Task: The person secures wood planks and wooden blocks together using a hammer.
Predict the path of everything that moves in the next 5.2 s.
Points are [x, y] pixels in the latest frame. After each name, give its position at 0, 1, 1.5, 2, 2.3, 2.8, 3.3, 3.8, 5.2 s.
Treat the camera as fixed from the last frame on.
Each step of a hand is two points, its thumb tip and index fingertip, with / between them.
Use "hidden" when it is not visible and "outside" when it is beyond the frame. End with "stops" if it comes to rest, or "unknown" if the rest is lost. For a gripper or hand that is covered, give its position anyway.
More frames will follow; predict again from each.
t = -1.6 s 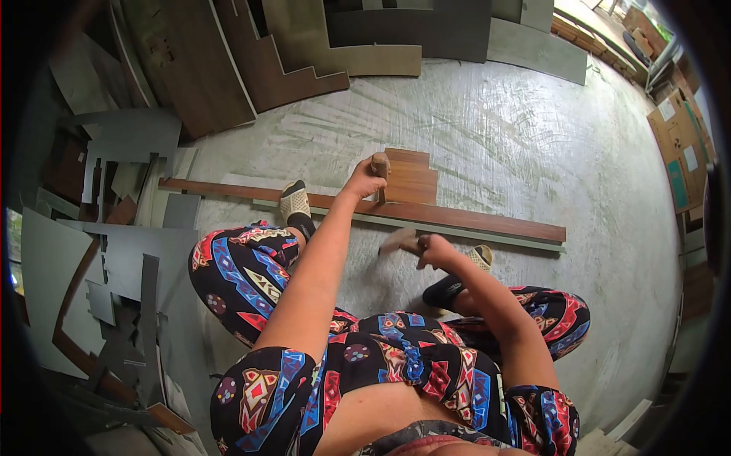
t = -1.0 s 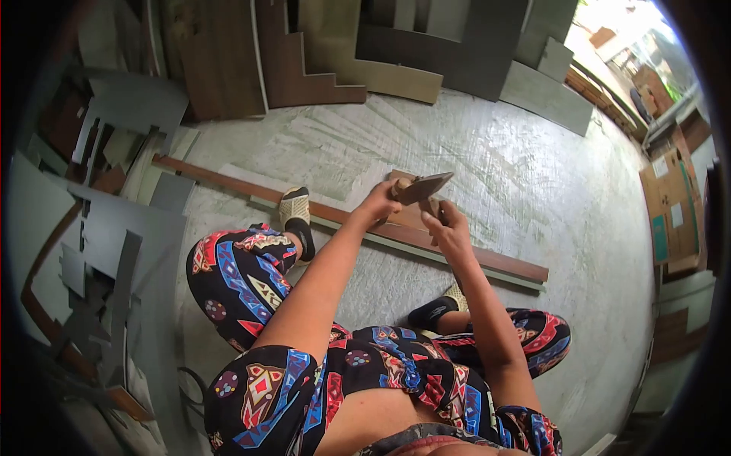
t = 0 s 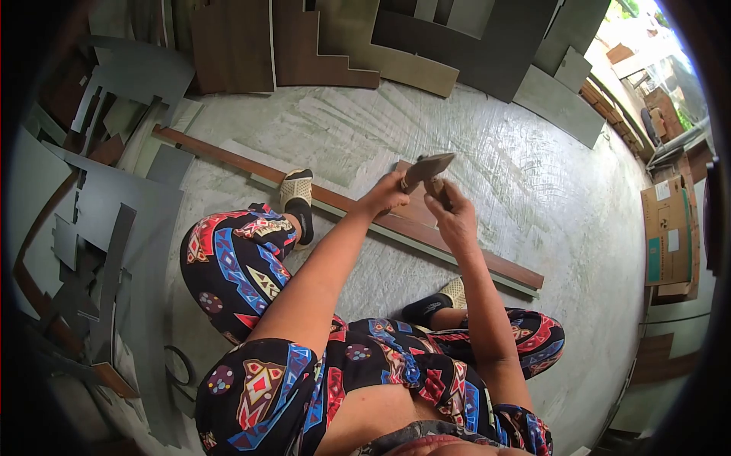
hammer with wooden handle: [432, 180] [447, 173] [434, 179] [442, 177] [433, 179] [447, 176] [437, 177] [437, 174] [434, 185]
left hand: [408, 200]/[416, 186] [407, 200]/[417, 182] [409, 201]/[418, 183] [408, 200]/[417, 188] [408, 202]/[413, 193] [411, 194]/[408, 187] [405, 200]/[403, 192] [405, 205]/[403, 196] [408, 200]/[411, 188]
right hand: [428, 200]/[437, 184] [443, 192]/[448, 178] [432, 196]/[442, 177] [438, 195]/[447, 178] [430, 197]/[442, 180] [442, 193]/[444, 181] [435, 194]/[438, 179] [433, 193]/[441, 174] [428, 207]/[436, 188]

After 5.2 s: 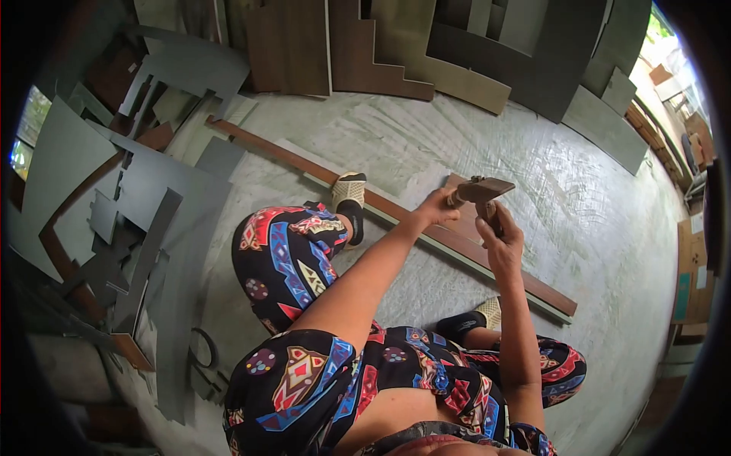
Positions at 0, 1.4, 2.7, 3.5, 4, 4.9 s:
hammer with wooden handle: [484, 202] [510, 201] [485, 205] [489, 203] [504, 203] [491, 202]
wood-handled chisel: [452, 202] [450, 199] [453, 204] [453, 204] [432, 191] [455, 205]
left hand: [456, 215]/[460, 203] [458, 209]/[455, 204] [459, 214]/[462, 209] [460, 216]/[458, 211] [445, 195]/[440, 189] [465, 216]/[463, 212]
right hand: [477, 223]/[486, 205] [505, 217]/[508, 203] [483, 222]/[491, 206] [486, 220]/[493, 202] [501, 218]/[502, 206] [488, 221]/[497, 206]

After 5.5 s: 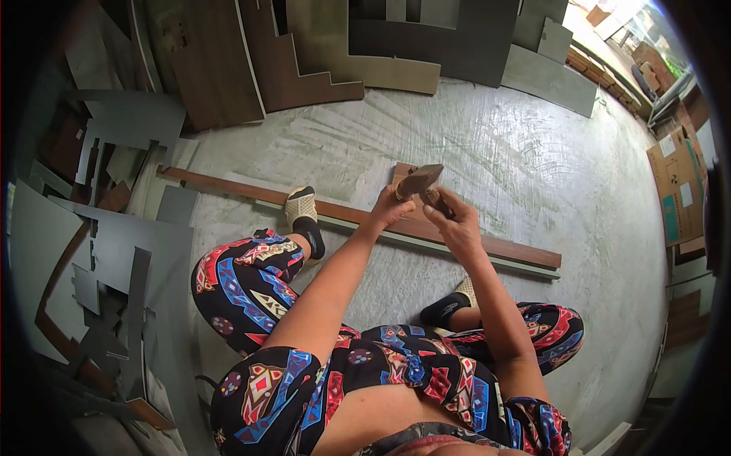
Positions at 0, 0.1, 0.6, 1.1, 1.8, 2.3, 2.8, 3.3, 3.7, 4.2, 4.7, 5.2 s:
hammer with wooden handle: [426, 190] [429, 186] [426, 192] [429, 192] [461, 177] [444, 186] [431, 194] [435, 193] [439, 194] [456, 190] [487, 234] [485, 240]
wood-handled chisel: [402, 197] [402, 197] [404, 198] [403, 198] [404, 195] [409, 196] [407, 196] [407, 198] [410, 199] [409, 199] [408, 194] [419, 202]
left hand: [412, 204]/[409, 203] [413, 204]/[408, 204] [415, 205]/[412, 202] [415, 207]/[414, 202] [417, 204]/[413, 197] [419, 207]/[419, 199] [417, 205]/[421, 197] [418, 207]/[420, 201] [421, 209]/[418, 206] [421, 210]/[420, 204] [418, 200]/[413, 194] [430, 210]/[426, 202]
right hand: [427, 207]/[432, 189] [429, 204]/[433, 184] [426, 210]/[435, 190] [429, 207]/[431, 192] [459, 192]/[457, 182] [443, 205]/[447, 187] [432, 211]/[438, 192] [436, 208]/[439, 191] [439, 211]/[441, 195] [453, 204]/[450, 198] [484, 243]/[492, 235] [479, 250]/[484, 245]

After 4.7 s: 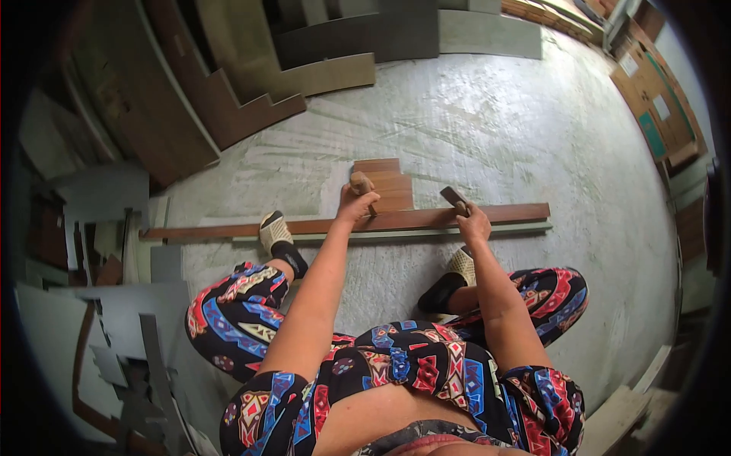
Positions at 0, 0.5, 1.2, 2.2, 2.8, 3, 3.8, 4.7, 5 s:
hammer with wooden handle: [460, 206] [456, 213] [457, 223] stops
wood-handled chisel: [365, 192] [378, 197] [400, 196] hidden hidden hidden [382, 199] [391, 200] [393, 199]
left hand: [377, 195]/[371, 190] [391, 201]/[385, 194] [405, 212]/[400, 200] [600, 368]/[566, 379] [594, 343]/[553, 367] [600, 354]/[573, 379] [592, 329]/[554, 361] [588, 352]/[561, 373] [586, 356]/[558, 370]
right hand: [459, 217]/[467, 206] [458, 224]/[463, 218] [393, 204]/[402, 190] unknown

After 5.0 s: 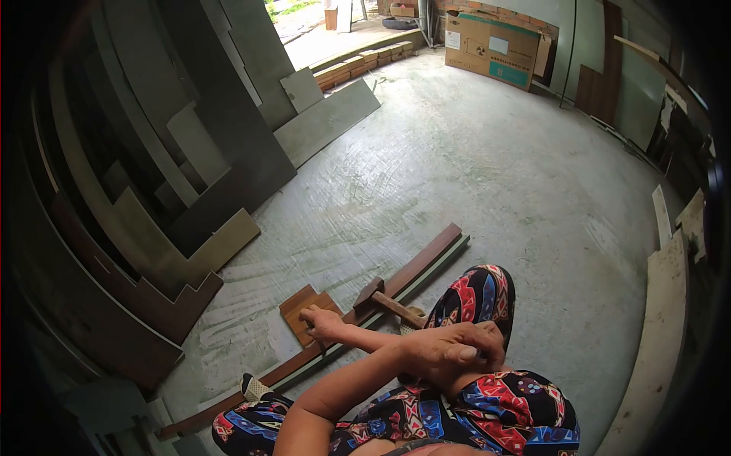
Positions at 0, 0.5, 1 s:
wood-handled chisel: [310, 323] [332, 303] [316, 304]
left hand: [469, 365]/[491, 372] [307, 281]/[294, 266] [323, 309]/[306, 279]
right hand: [310, 328]/[302, 319] [325, 285]/[326, 275] [310, 284]/[313, 275]

